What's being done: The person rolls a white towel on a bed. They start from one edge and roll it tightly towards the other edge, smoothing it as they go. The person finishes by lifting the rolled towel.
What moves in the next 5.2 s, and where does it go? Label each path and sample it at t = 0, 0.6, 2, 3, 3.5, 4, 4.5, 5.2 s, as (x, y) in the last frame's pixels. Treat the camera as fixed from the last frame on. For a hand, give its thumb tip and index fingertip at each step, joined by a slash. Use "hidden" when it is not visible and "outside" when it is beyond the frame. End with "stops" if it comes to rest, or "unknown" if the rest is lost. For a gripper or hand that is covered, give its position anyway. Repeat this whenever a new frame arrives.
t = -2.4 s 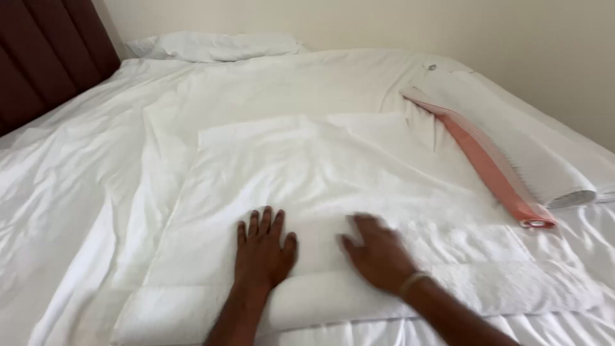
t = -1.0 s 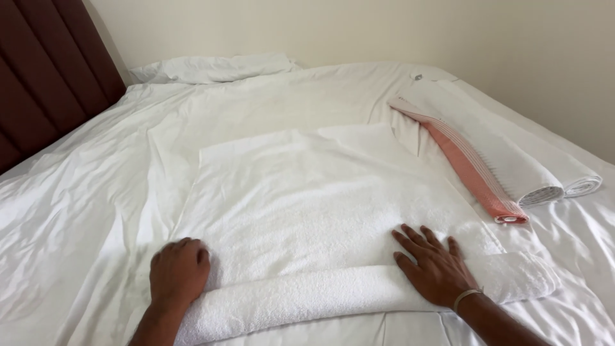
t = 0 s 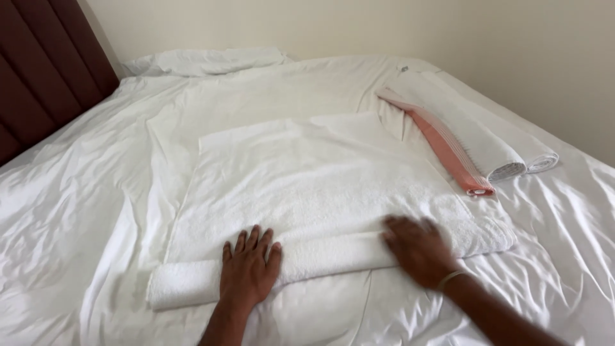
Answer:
white terry towel: (317, 204) (317, 199) (320, 200) (322, 223) (319, 214) (315, 209) stops
left hand: (276, 246)/(266, 231) (276, 247)/(267, 231) (235, 292)/(223, 258) (203, 331)/(222, 289) (214, 283)/(217, 281) (227, 256)/(220, 258) (237, 239)/(209, 229) (244, 237)/(212, 220)
right hand: (387, 239)/(387, 221) (479, 224)/(473, 213) (413, 241)/(411, 223) (458, 284)/(429, 251) (438, 254)/(422, 242) (433, 236)/(421, 230) (363, 216)/(360, 198) (386, 220)/(389, 202)

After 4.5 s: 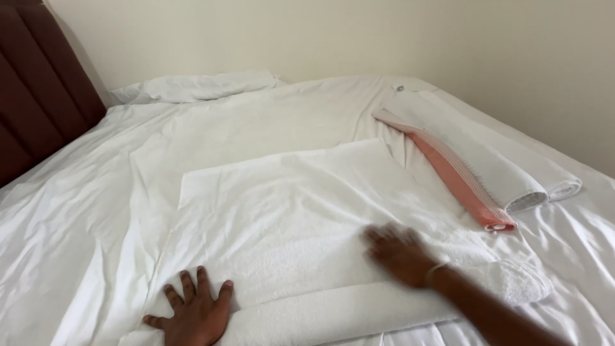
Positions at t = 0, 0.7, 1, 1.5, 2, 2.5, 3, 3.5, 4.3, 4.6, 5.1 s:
left hand: (228, 285)/(196, 273) (235, 284)/(199, 264) (191, 294)/(166, 277) (256, 273)/(239, 252) (259, 271)/(240, 253) (255, 273)/(237, 253) (244, 275)/(235, 258) (261, 271)/(257, 258) (333, 307)/(310, 289) (333, 324)/(300, 283) outside/(227, 295)
right hand: (368, 254)/(364, 232) (395, 259)/(397, 236) (398, 259)/(399, 236) (395, 258)/(396, 234) (344, 239)/(347, 212) (385, 274)/(379, 259) (381, 271)/(377, 252) (383, 271)/(378, 252) (417, 277)/(410, 260) (470, 275)/(465, 261) (464, 311)/(424, 263)

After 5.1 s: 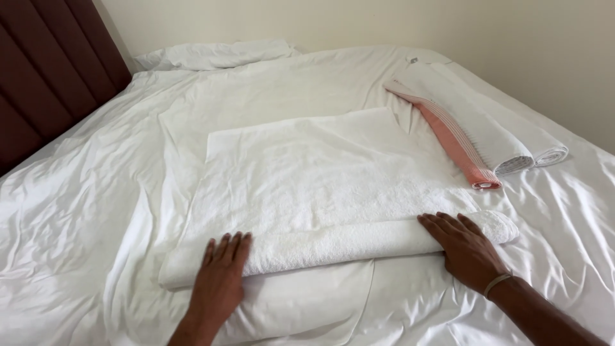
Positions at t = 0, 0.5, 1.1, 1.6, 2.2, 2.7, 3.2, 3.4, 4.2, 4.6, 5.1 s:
white terry towel: (322, 192) (324, 208) (324, 214) (324, 199) (326, 198) (324, 202) stops
left hand: (228, 273)/(248, 233) (207, 303)/(239, 260) (214, 293)/(230, 275) (224, 262)/(226, 242) (208, 248)/(207, 246) (280, 228)/(267, 212) (280, 225)/(267, 210) (279, 226)/(266, 210) (245, 211)/(224, 196) (304, 228)/(287, 211) (308, 229)/(302, 215)
right hand: (450, 253)/(419, 213) (474, 263)/(430, 235) (458, 252)/(436, 244) (437, 227)/(423, 211) (468, 210)/(475, 200) (321, 231)/(320, 217) (441, 201)/(448, 185) (387, 213)/(383, 202) (373, 222)/(372, 210) (373, 221)/(373, 209) (308, 223)/(307, 214)

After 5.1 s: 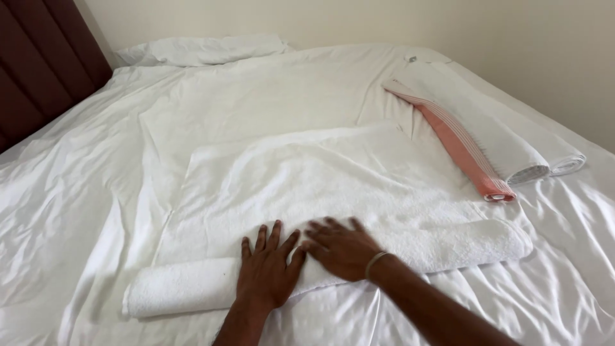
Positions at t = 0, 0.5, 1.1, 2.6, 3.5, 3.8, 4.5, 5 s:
left hand: (303, 249)/(296, 231) (302, 246)/(293, 228) (290, 248)/(280, 265) (183, 291)/(198, 276) (188, 275)/(184, 265) (166, 268)/(140, 265) (180, 259)/(156, 257) (271, 244)/(247, 221)
right hand: (304, 244)/(302, 231) (458, 215)/(465, 201) (421, 233)/(416, 227) (476, 242)/(452, 231) (454, 228)/(447, 215) (477, 220)/(488, 204) (479, 209)/(481, 198) (387, 212)/(384, 191)

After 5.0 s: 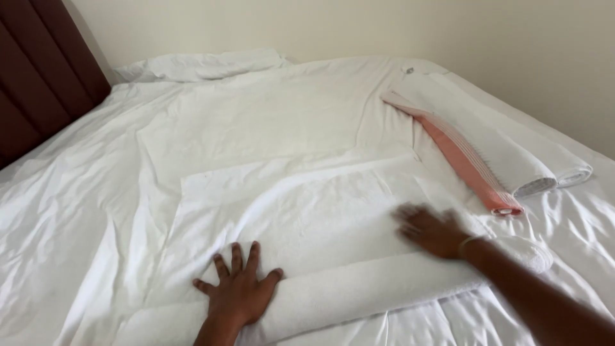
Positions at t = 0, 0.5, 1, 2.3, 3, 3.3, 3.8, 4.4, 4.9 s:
left hand: (280, 272)/(254, 247) (273, 269)/(243, 239) (230, 243)/(204, 227) (272, 272)/(251, 254) stops
right hand: (401, 235)/(396, 212) (386, 261)/(382, 238) (386, 257)/(383, 235) (471, 238)/(485, 230) (419, 269)/(421, 243) (461, 256)/(458, 245) (464, 264)/(464, 251) stops

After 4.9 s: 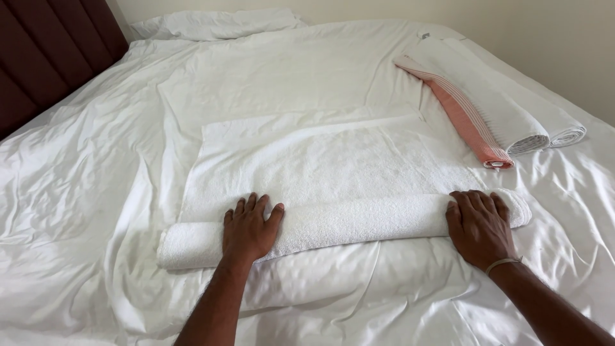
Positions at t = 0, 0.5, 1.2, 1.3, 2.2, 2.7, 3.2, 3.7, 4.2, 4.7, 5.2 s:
white terry towel: (329, 192) (333, 195) (331, 192) (330, 191) (327, 195) (329, 202) (327, 201) (328, 197) (331, 195) (327, 191) (318, 181)
left hand: (279, 207)/(263, 196) (308, 204)/(306, 193) (240, 225)/(226, 217) (217, 226)/(206, 218) (206, 263)/(226, 218) (201, 280)/(221, 237) (200, 247)/(220, 245) (205, 228)/(218, 223) (210, 219)/(216, 218) (217, 208)/(216, 203) (282, 157)/(273, 144)
right hand: (454, 205)/(455, 197) (375, 195)/(367, 182) (484, 204)/(480, 192) (496, 201)/(491, 190) (468, 229)/(443, 191) (479, 239)/(454, 209) (473, 219)/(454, 207) (458, 207)/(441, 198) (455, 201)/(439, 199) (437, 180)/(431, 167) (322, 156)/(323, 141)

